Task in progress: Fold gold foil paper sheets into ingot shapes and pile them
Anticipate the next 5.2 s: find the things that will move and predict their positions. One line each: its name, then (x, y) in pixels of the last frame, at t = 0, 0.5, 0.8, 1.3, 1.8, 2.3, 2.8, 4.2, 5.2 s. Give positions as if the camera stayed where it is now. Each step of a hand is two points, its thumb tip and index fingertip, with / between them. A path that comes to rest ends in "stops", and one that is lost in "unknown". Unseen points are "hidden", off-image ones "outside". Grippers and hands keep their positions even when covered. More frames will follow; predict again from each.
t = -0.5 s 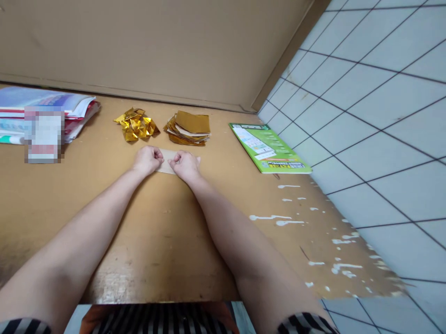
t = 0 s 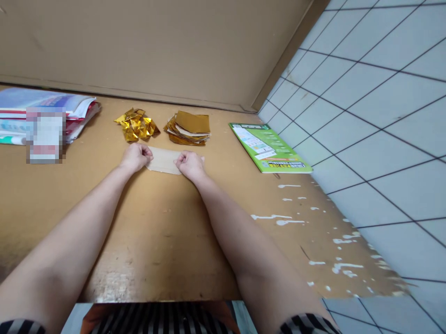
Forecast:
left hand: (151, 159)/(151, 158) (146, 158)/(147, 157) (144, 158)/(147, 157) (166, 167)/(173, 171) (168, 168)/(174, 171) (165, 168)/(168, 169) (168, 178)/(168, 164) (162, 185)/(159, 161) (165, 180)/(161, 161)
right hand: (175, 161)/(177, 164) (180, 163)/(184, 164) (184, 164)/(186, 165) (185, 164)/(186, 164) (175, 163)/(170, 164) (176, 161)/(172, 162) (165, 171)/(163, 163) (149, 181)/(159, 163) (155, 185)/(163, 163)

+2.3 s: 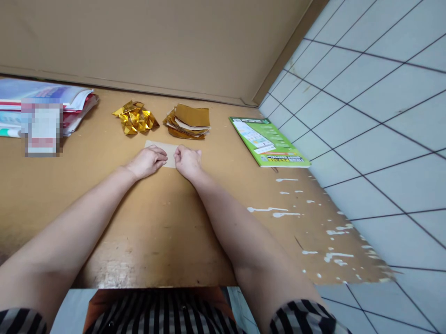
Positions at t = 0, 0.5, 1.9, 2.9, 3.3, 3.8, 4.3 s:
left hand: (166, 162)/(168, 163) (168, 172)/(168, 158) (162, 178)/(159, 155) (165, 173)/(161, 154) (165, 174)/(160, 154) (159, 173)/(160, 154) (159, 171)/(152, 151)
right hand: (176, 155)/(172, 155) (166, 164)/(163, 157) (150, 174)/(160, 156) (155, 178)/(163, 157) (161, 177)/(173, 157) (141, 169)/(154, 152) (153, 173)/(166, 155)

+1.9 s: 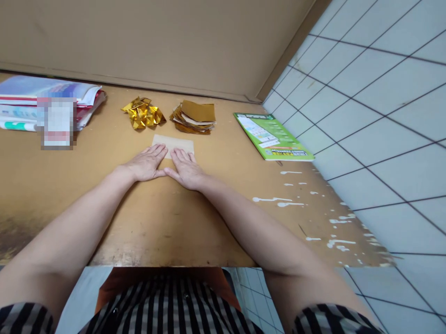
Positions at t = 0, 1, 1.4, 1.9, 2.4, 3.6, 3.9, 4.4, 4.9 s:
left hand: (171, 171)/(167, 149) (174, 166)/(168, 149) (173, 166)/(168, 149) (167, 166)/(168, 148) (167, 164)/(160, 146) (173, 162)/(165, 147) stops
right hand: (159, 166)/(167, 151) (164, 171)/(171, 151) (170, 170)/(180, 152) (152, 161)/(162, 146) (162, 166)/(173, 150) (184, 147)/(185, 148) (181, 142)/(177, 136) stops

